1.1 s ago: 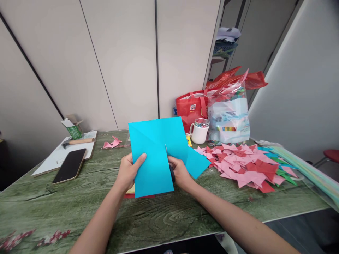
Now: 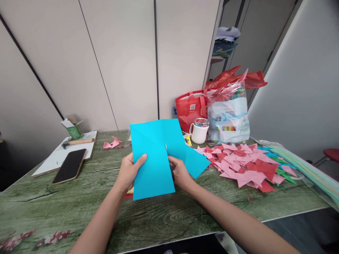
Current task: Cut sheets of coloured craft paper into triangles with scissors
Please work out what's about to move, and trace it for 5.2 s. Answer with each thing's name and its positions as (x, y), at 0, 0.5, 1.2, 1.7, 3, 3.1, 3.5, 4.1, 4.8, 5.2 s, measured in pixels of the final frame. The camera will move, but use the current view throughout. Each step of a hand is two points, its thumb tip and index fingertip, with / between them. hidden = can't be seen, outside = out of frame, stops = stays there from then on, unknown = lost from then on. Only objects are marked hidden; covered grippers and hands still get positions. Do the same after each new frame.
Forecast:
blue paper sheet: (156, 155) (157, 155) (157, 156) (155, 157) (154, 159) (154, 158) (152, 165) stops
left hand: (148, 155)/(148, 153) (149, 157)/(150, 154) (149, 157)/(149, 154) (149, 156)/(149, 153) (149, 158)/(149, 153) (148, 157)/(149, 151) (147, 155)/(148, 157) (147, 156)/(147, 155) (150, 142)/(147, 126) (159, 143)/(162, 135)
right hand: (160, 169)/(157, 161) (160, 168)/(158, 159) (160, 168)/(158, 160) (161, 168)/(158, 162) (161, 167)/(160, 166) (161, 166)/(160, 164) (158, 172)/(156, 167) (158, 173)/(156, 165) (156, 175)/(153, 169) (159, 172)/(156, 169)

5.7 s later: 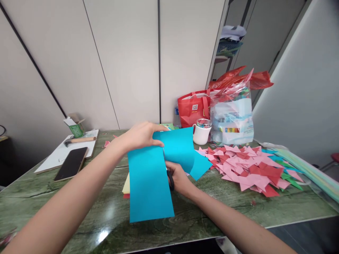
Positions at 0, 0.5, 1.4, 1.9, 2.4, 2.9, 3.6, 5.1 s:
black-handled scissors: (168, 170) (171, 167) (170, 164) (169, 168) (192, 145) (192, 145) (172, 163) (170, 164)
blue paper sheet: (151, 171) (154, 166) (156, 162) (154, 163) (137, 173) (145, 162) (148, 158) (156, 164)
left hand: (163, 145)/(170, 131) (164, 128)/(164, 102) (149, 151)/(150, 148) (144, 151)/(144, 148) (135, 150)/(136, 145) (136, 151)/(136, 148) (136, 147)/(136, 143) (146, 153)/(146, 150)
right hand: (156, 172)/(153, 171) (161, 166)/(157, 169) (159, 170)/(157, 160) (157, 174)/(153, 169) (182, 143)/(182, 140) (181, 146)/(186, 145) (164, 166)/(161, 161) (157, 175)/(154, 162)

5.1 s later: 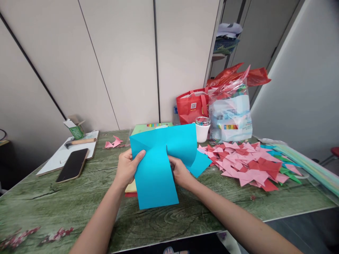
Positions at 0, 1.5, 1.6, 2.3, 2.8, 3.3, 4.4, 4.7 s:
right hand: (158, 172)/(154, 160) (158, 169)/(155, 160) (158, 169)/(155, 161) (160, 168)/(157, 165) (162, 165)/(160, 167) (159, 168)/(156, 160) (160, 167)/(160, 166) (159, 167)/(157, 161)

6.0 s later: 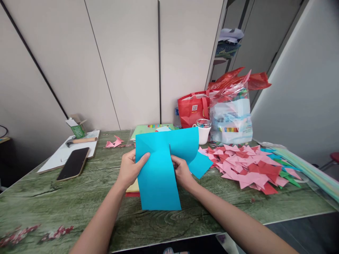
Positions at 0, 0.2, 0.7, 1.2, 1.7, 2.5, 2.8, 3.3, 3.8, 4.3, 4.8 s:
blue paper sheet: (158, 167) (158, 166) (158, 168) (159, 168) (159, 170) (159, 173) (159, 173) (159, 173) (158, 174) (158, 174) (160, 178)
right hand: (162, 168)/(159, 161) (162, 167)/(160, 162) (162, 166)/(160, 164) (163, 165)/(161, 158) (163, 165)/(162, 155) (163, 166)/(164, 157) (163, 166)/(164, 159) (163, 165)/(162, 157) (163, 165)/(162, 158) (165, 163)/(166, 163) (165, 162)/(165, 158)

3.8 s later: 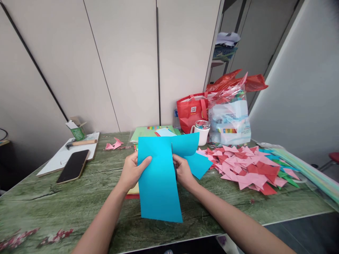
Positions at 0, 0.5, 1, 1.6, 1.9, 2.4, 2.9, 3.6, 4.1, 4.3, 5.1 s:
black-handled scissors: (174, 162) (174, 162) (176, 161) (176, 161) (176, 161) (177, 161) (177, 161) (176, 162) (175, 167) (191, 155) (183, 157)
blue paper sheet: (158, 175) (158, 176) (159, 179) (159, 180) (159, 180) (160, 180) (160, 182) (156, 181) (147, 166) (149, 165) (163, 178)
blue paper half-sheet: hidden hidden hidden hidden hidden hidden hidden (191, 156) (191, 156) (191, 156) (180, 179)
left hand: (152, 158)/(152, 153) (152, 158)/(152, 153) (154, 160)/(154, 156) (155, 160)/(155, 157) (154, 160)/(154, 157) (154, 160)/(155, 157) (155, 162)/(156, 157) (153, 159)/(153, 155) (140, 149)/(138, 146) (140, 149)/(139, 147) (158, 160)/(159, 160)
right hand: (163, 166)/(162, 160) (165, 164)/(165, 164) (165, 163)/(165, 159) (164, 164)/(167, 161) (165, 164)/(167, 160) (166, 162)/(166, 161) (166, 162)/(167, 160) (167, 161)/(169, 163) (169, 173)/(165, 158) (185, 149)/(181, 148) (177, 156)/(179, 151)

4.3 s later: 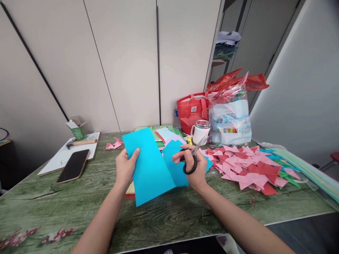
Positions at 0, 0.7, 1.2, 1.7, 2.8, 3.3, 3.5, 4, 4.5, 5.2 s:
black-handled scissors: (192, 155) (184, 157) (176, 160) (192, 148) (170, 163) (173, 161) (175, 158) (177, 157) (180, 152) (193, 142)
blue paper sheet: (149, 165) (163, 178) (161, 175) (185, 160) (189, 156) stops
blue paper half-sheet: (176, 166) (180, 179) (179, 182) (190, 163) hidden hidden hidden hidden hidden hidden
pale yellow paper sheet: (131, 188) (131, 188) (131, 188) (131, 188) (140, 168) (142, 166) (139, 152) (159, 155) (159, 152) (162, 134)
left hand: (140, 149)/(139, 146) (158, 159)/(159, 160) (154, 156)/(155, 155) (156, 167)/(139, 150) (152, 167)/(135, 151) (149, 164)/(134, 146) (146, 154)/(129, 140) (153, 157)/(141, 140) (149, 153)/(148, 145) (148, 156)/(150, 143)
right hand: (185, 149)/(182, 148) (177, 156)/(179, 151) (167, 165)/(171, 158) (189, 151)/(187, 144) (163, 165)/(162, 158) (164, 164)/(165, 158) (166, 159)/(165, 154) (168, 157)/(166, 149) (172, 154)/(172, 148) (184, 143)/(188, 139)

